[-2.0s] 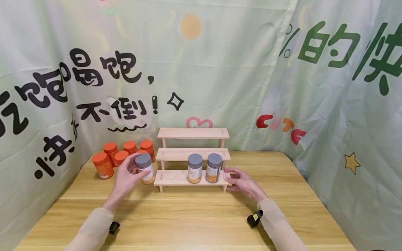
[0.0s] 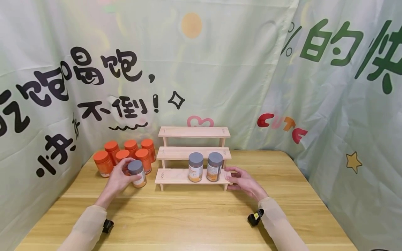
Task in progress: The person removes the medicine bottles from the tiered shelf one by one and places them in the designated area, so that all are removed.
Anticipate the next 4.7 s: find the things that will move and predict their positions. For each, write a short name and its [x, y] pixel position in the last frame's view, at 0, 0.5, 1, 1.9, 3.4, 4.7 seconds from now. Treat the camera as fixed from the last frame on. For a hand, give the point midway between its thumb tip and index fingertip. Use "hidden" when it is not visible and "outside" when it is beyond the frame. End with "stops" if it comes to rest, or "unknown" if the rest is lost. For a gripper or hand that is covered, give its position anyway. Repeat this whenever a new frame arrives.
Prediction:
gray-capped medicine bottle: [196, 167] [196, 167] [196, 167] [196, 167] [196, 167] [183, 164]
left hand: [140, 168] [140, 168] [140, 159] [161, 154] [199, 162] [187, 157]

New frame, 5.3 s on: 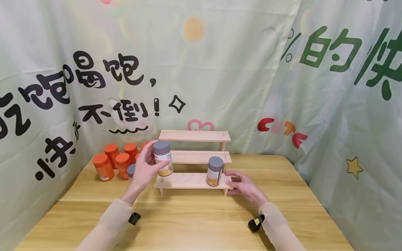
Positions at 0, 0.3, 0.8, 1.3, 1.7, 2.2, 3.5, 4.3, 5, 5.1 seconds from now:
gray-capped medicine bottle: [163, 158] [151, 154] [134, 151] [121, 152] [112, 153] [111, 163] [115, 179] stops
left hand: [166, 151] [153, 147] [136, 144] [121, 145] [112, 147] [111, 156] [116, 173] [116, 175] [118, 174] [118, 171]

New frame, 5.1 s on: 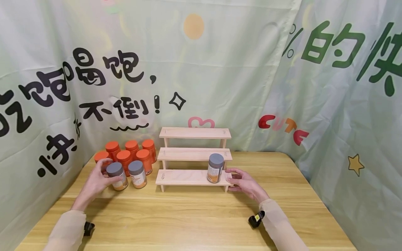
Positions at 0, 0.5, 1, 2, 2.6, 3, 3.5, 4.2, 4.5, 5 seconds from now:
left hand: [119, 168] [117, 158] [128, 152] [168, 155] [187, 161] [197, 163] [208, 163] [217, 163] [219, 163] [221, 163]

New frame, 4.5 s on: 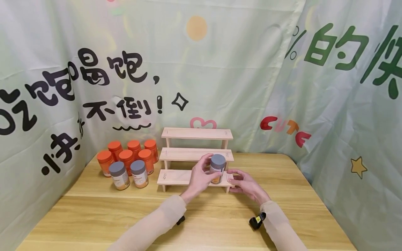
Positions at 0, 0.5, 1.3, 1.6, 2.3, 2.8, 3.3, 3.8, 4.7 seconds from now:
gray-capped medicine bottle: [217, 169] [217, 169] [209, 169] [205, 169] [193, 165] [182, 159] [165, 156] [148, 154] [126, 153]
left hand: [221, 164] [222, 164] [214, 164] [211, 163] [198, 158] [185, 153] [168, 148] [150, 147] [127, 145]

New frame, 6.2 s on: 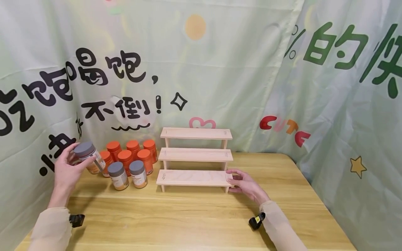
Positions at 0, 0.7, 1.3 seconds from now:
gray-capped medicine bottle: [90, 158] [97, 170] [98, 176]
left hand: [88, 150] [99, 164] [100, 170]

